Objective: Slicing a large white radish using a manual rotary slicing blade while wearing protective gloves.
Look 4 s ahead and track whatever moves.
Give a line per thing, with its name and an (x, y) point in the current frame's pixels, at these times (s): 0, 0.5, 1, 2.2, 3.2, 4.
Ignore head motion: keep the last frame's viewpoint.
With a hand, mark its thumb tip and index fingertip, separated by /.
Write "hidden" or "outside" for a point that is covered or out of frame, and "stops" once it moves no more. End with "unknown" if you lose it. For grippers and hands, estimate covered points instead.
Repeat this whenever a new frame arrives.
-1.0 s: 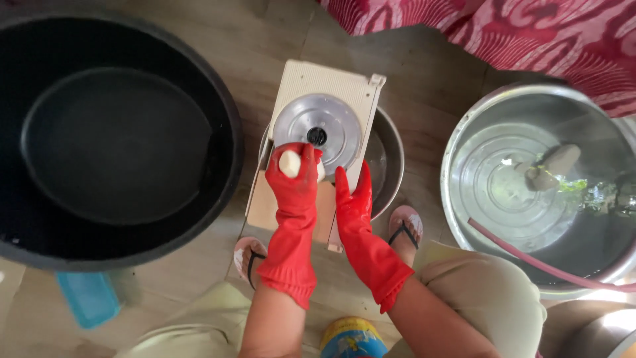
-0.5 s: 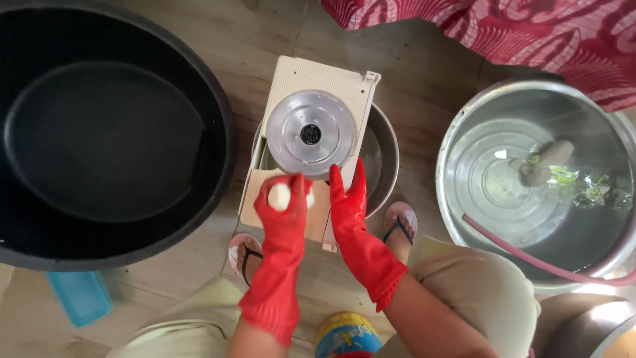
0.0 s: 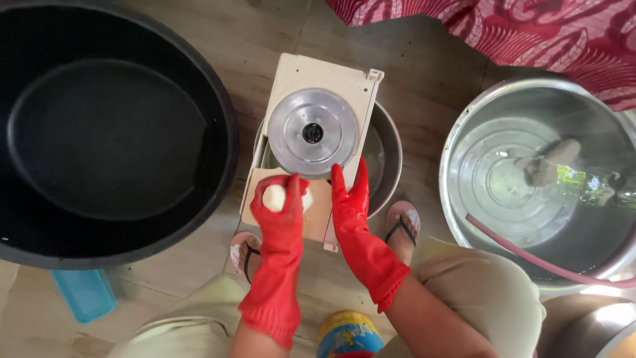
peeled white radish: (284, 198) (284, 200) (281, 200) (290, 160) (289, 154) (281, 175)
left hand: (300, 175)/(296, 182) (299, 176)/(296, 185) (296, 175)/(294, 184) (306, 139)/(304, 146) (299, 131)/(295, 137) (290, 152)/(286, 157)

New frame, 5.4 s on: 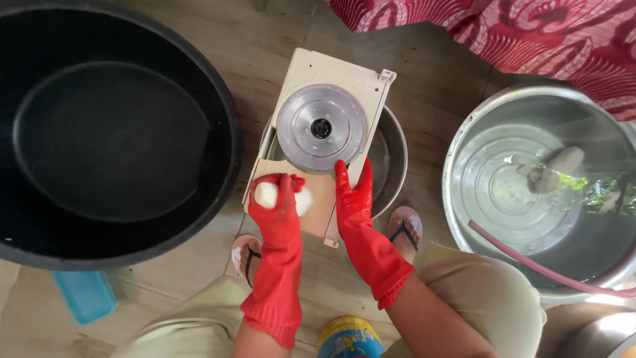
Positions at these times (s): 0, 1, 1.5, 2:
peeled white radish: (280, 197) (299, 166) (304, 154) (299, 158)
left hand: (287, 172)/(284, 178) (313, 140)/(298, 139) (304, 129)/(294, 134) (305, 137)/(293, 140)

